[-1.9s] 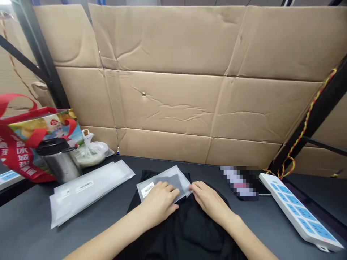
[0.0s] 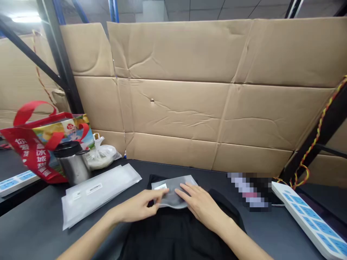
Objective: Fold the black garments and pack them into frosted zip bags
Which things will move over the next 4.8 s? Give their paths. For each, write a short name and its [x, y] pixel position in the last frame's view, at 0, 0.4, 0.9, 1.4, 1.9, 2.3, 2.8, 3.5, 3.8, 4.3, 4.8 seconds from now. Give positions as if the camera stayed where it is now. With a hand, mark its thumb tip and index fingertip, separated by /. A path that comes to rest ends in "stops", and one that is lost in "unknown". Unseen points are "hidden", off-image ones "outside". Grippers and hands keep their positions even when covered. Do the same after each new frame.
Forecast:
frosted zip bag with black garment: [174, 191] [165, 165] [165, 169] stops
black garment: [176, 233] [176, 233] [180, 215] [179, 222] [188, 224] [193, 227] [190, 226] [189, 203] [192, 199] [188, 201] [173, 205]
left hand: [156, 207]/[163, 208] [172, 246]/[182, 216] [155, 180]/[157, 176] [146, 198]/[147, 201] [150, 188]/[154, 184] [152, 202]/[153, 199] [135, 255]/[137, 258] [150, 191]/[149, 189] [155, 184]/[152, 185] [158, 187]/[155, 189] [154, 188]/[152, 193]
right hand: [193, 200]/[179, 188] [172, 167]/[166, 162] [192, 179]/[192, 178] [198, 201]/[194, 201] [216, 187]/[217, 191] [218, 203]/[214, 206] outside/[234, 258] [224, 209]/[238, 217] [227, 193]/[233, 200] [226, 190]/[234, 197] [178, 198]/[181, 200]

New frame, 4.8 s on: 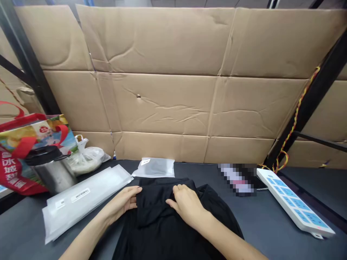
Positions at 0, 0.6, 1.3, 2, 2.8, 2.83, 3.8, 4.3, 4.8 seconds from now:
black garment: [162, 204] [179, 196] [169, 207] [175, 187] [181, 217] [181, 217] [175, 193] hidden hidden
frosted zip bag: [87, 197] [87, 197] [87, 197] [120, 181] [162, 197] [161, 197] [174, 193] [163, 196] [170, 201]
left hand: [145, 188]/[144, 193] [156, 195]/[155, 198] [149, 191]/[147, 193] [125, 183]/[124, 188] [174, 200]/[172, 207] [174, 199]/[172, 207] [174, 222]/[183, 200] [186, 203]/[188, 196] [162, 225]/[164, 228]
right hand: [171, 195]/[173, 196] [203, 182]/[205, 187] [171, 234]/[161, 206] [181, 187]/[177, 182] [210, 237]/[176, 219] [209, 237]/[177, 218] [207, 201]/[195, 195] [196, 193]/[189, 194] [201, 205]/[194, 210]

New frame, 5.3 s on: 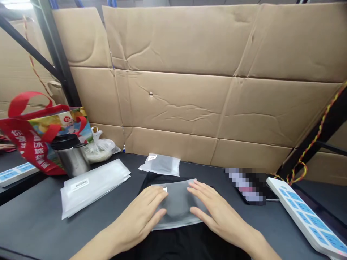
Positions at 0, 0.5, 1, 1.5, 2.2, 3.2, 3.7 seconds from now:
frosted zip bag: [176, 205] [175, 205] [174, 194] [163, 159] stops
black garment: [179, 244] [179, 244] [179, 244] [179, 244] [167, 213] [169, 224] [169, 226]
left hand: [164, 216]/[171, 201] [169, 215]/[174, 193] [158, 172]/[160, 164] [156, 177]/[158, 168] unknown
right hand: [193, 216]/[188, 193] [179, 229]/[178, 192] [184, 203]/[172, 188] [163, 165]/[157, 153] [188, 179]/[185, 177] [192, 200]/[188, 199] [192, 200]/[188, 201]

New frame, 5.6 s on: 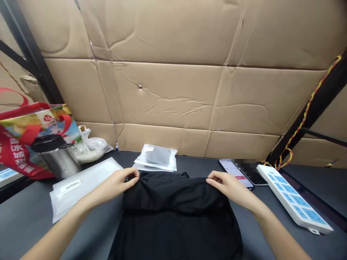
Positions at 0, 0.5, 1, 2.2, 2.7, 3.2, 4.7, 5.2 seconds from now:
black garment: [173, 194] [174, 195] [177, 192] [178, 193] [168, 201] [169, 199] [171, 202] [170, 190]
frosted zip bag: [83, 185] [83, 185] [83, 185] [83, 185] [83, 185] [85, 185] [158, 187] [169, 194]
left hand: [138, 182]/[137, 187] [142, 180]/[141, 182] [145, 177]/[141, 183] [158, 191]/[156, 191] [155, 191]/[157, 192] [102, 182]/[97, 186] [177, 193]/[177, 202] [167, 192]/[170, 176]
right hand: [208, 181]/[210, 188] [211, 189]/[221, 195] [215, 179]/[219, 183] [204, 177]/[207, 178] [168, 232]/[162, 203] [168, 217]/[160, 193] [169, 221]/[155, 205] [161, 209]/[161, 181]

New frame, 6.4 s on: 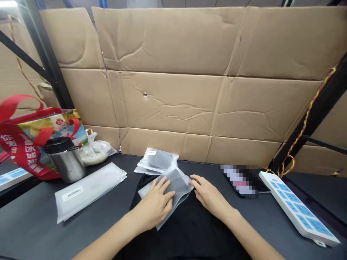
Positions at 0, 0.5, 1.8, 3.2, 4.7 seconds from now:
frosted zip bag: [167, 194] [161, 192] [165, 207] [160, 156] [153, 155]
left hand: [172, 201]/[178, 194] [187, 194]/[188, 198] [154, 215]/[166, 196] [153, 167]/[157, 160] [145, 167]/[149, 157]
right hand: [199, 189]/[190, 186] [196, 194]/[189, 191] [186, 216]/[177, 197] [179, 168]/[169, 152] [169, 160]/[168, 154]

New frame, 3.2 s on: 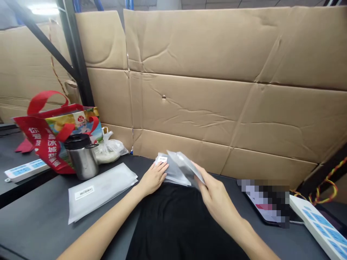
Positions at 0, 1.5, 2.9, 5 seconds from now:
frosted zip bag: [185, 168] [170, 162] [169, 162] [171, 163]
black garment: [176, 224] [176, 224] [176, 224] [199, 245]
left hand: [166, 174]/[170, 166] [157, 172]/[162, 163] [156, 172]/[159, 159] [162, 258]/[161, 252]
right hand: [199, 182]/[189, 162] [182, 168]/[182, 161] [183, 167]/[184, 164] [236, 210]/[233, 211]

